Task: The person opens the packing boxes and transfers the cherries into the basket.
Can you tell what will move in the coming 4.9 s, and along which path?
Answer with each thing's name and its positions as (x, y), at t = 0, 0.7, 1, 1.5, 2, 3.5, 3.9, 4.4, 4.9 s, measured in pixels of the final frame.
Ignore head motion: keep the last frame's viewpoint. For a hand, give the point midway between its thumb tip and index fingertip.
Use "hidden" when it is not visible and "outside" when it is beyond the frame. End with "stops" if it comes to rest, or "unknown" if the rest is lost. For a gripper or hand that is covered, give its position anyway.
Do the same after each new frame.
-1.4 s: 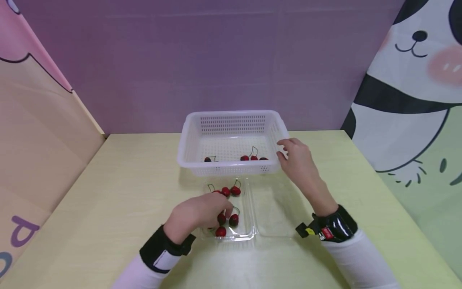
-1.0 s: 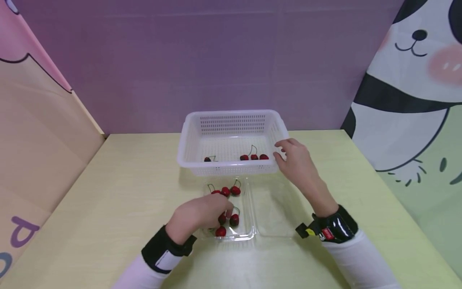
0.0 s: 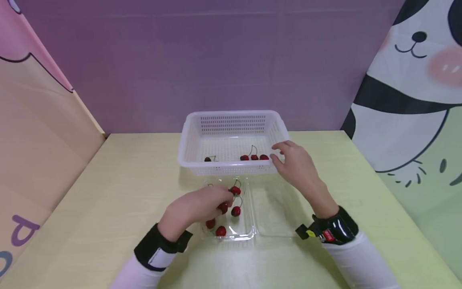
pair of red cherries: (230, 209) (228, 194) (227, 188) (224, 181) (223, 172) (204, 150) (202, 151) (211, 158) (211, 158)
left hand: (226, 212) (223, 197) (223, 193) (222, 185) (221, 177) (202, 153) stops
right hand: (274, 152) (272, 154) (270, 155) (262, 159) (250, 177) (225, 226) (224, 228) (224, 231) (225, 233)

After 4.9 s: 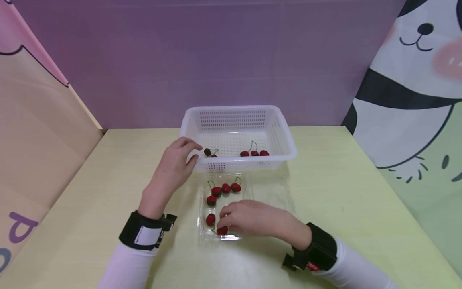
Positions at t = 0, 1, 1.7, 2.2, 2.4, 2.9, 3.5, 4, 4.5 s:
pair of red cherries: (216, 226) (218, 228) (216, 222) (218, 212) (219, 205) (233, 183) (245, 163) (258, 149) (267, 146)
left hand: (200, 153) (202, 155) (203, 153) (203, 155) (205, 155) (212, 161) (219, 178) (224, 192) (223, 200)
right hand: (225, 231) (226, 236) (224, 224) (225, 212) (226, 205) (239, 184) (252, 163) (265, 150) (273, 146)

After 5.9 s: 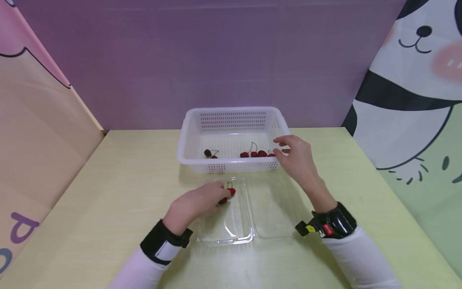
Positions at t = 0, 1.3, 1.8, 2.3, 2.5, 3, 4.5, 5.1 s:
pair of red cherries: (227, 195) (226, 193) (222, 183) (216, 169) (214, 164) (207, 152) (199, 142) (206, 156)
left hand: (225, 206) (225, 201) (220, 192) (216, 178) (214, 173) (208, 161) (202, 148) (200, 148)
right hand: (276, 146) (273, 150) (269, 152) (260, 157) (258, 161) (240, 184) (217, 217) (215, 218)

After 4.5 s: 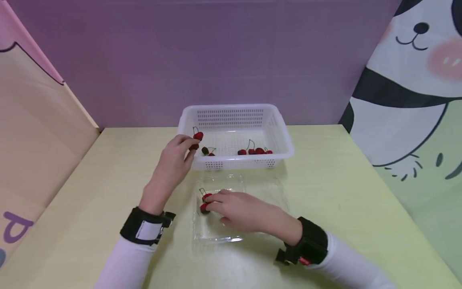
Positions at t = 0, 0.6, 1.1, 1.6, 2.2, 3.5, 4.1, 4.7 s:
pair of red cherries: (196, 140) (203, 155) stops
pair of red cherries: (206, 203) (206, 203) (205, 204) (206, 205) (211, 207) (222, 177) (249, 146) (267, 132)
right hand: (214, 215) (213, 216) (211, 212) (212, 213) (213, 214) (226, 185) (249, 155) (267, 136)

